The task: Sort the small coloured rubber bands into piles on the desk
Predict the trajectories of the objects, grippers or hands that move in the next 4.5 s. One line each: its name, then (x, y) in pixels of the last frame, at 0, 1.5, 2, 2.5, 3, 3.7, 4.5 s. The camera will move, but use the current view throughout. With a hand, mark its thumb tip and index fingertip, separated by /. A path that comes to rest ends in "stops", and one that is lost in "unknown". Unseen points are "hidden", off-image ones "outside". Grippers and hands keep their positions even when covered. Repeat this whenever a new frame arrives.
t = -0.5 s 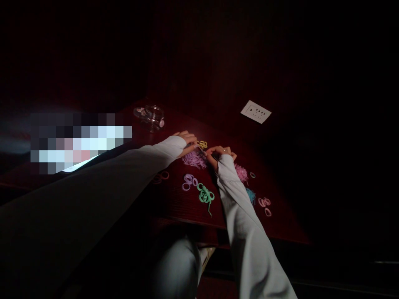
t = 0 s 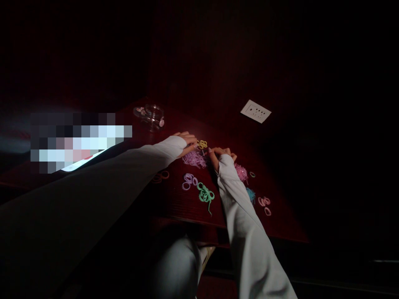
left hand: (196, 145)/(195, 148) (199, 150)/(198, 154) (199, 149)/(197, 153) (198, 145)/(196, 147) (196, 149)/(193, 150) (196, 149)/(195, 149) (196, 165)/(204, 154)
right hand: (207, 146)/(204, 155) (209, 146)/(206, 152) (197, 151)/(197, 155) (203, 150)/(202, 154) (207, 150)/(206, 154) (248, 166)/(248, 171) (208, 160)/(210, 160)

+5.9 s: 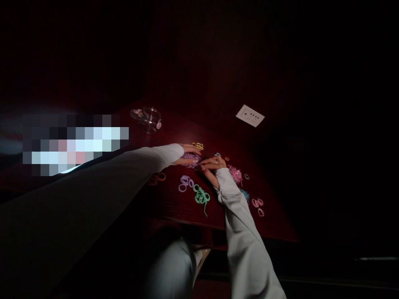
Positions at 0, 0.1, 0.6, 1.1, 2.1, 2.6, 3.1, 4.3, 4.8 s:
left hand: (195, 160)/(201, 155) (196, 159)/(201, 155) (192, 168)/(200, 157) (194, 166)/(203, 156) (192, 150)/(193, 149) (190, 149)/(187, 152) (192, 149)/(189, 151) (189, 149)/(187, 151) (194, 149)/(186, 152)
right hand: (199, 165)/(196, 171) (199, 165)/(196, 170) (203, 161)/(198, 156) (206, 159)/(199, 155) (201, 162)/(198, 157) (194, 164)/(195, 162) (202, 155)/(200, 157) (190, 159)/(190, 158) (196, 155)/(195, 155)

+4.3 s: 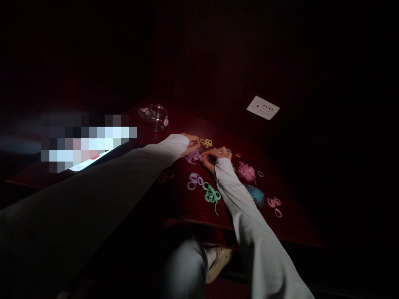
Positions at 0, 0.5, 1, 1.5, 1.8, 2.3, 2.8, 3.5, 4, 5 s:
small pink rubber band: hidden (207, 150) (207, 152) (207, 150) (207, 151) (206, 151) (204, 160) (251, 144) (255, 172) hidden
left hand: (197, 145)/(196, 148) (203, 145)/(194, 149) (204, 153)/(195, 155) (206, 148)/(193, 154) (205, 148)/(196, 153) (205, 148)/(198, 154) (200, 138)/(190, 145) (205, 160)/(209, 151) (203, 167)/(211, 162) (186, 152)/(193, 148)
right hand: (199, 156)/(198, 156) (205, 152)/(204, 152) (206, 152)/(205, 152) (202, 154)/(203, 154) (205, 150)/(205, 153) (205, 149)/(204, 153) (200, 157)/(200, 162) (251, 146)/(250, 150) (254, 168)/(255, 173) (224, 161)/(222, 157)

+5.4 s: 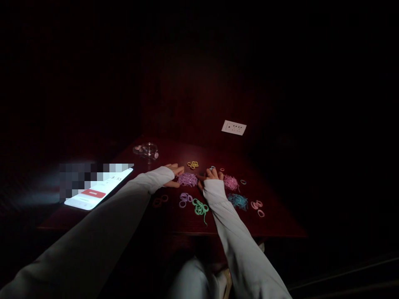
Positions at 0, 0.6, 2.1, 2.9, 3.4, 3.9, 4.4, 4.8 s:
left hand: (177, 183)/(178, 177) (184, 170)/(185, 171) (187, 172)/(186, 173) (188, 173)/(186, 173) (186, 167)/(185, 167) (191, 168)/(189, 168) stops
right hand: (199, 180)/(197, 177) (198, 171)/(195, 169) (189, 176)/(190, 175) (189, 177)/(190, 175) (189, 174)/(190, 174) (194, 165)/(192, 174) (197, 164)/(193, 172) (192, 167)/(191, 175)

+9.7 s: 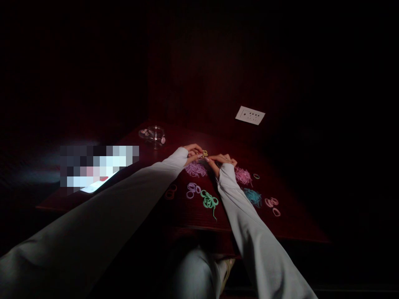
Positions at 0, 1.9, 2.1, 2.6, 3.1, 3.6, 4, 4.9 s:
small pink rubber band: (205, 158) (248, 173) hidden hidden hidden hidden hidden hidden
left hand: (203, 155)/(202, 154) (202, 159)/(200, 162) (204, 159)/(200, 162) (204, 160)/(200, 163) (203, 161)/(200, 163) (204, 160)/(200, 163) (204, 161)/(202, 165) (202, 171)/(206, 163)
right hand: (207, 152)/(204, 159) (248, 168)/(248, 173) (246, 164)/(245, 169) (245, 163)/(242, 173) (247, 166)/(244, 173) (226, 160)/(225, 164) (208, 163)/(208, 165) (229, 167)/(228, 164)

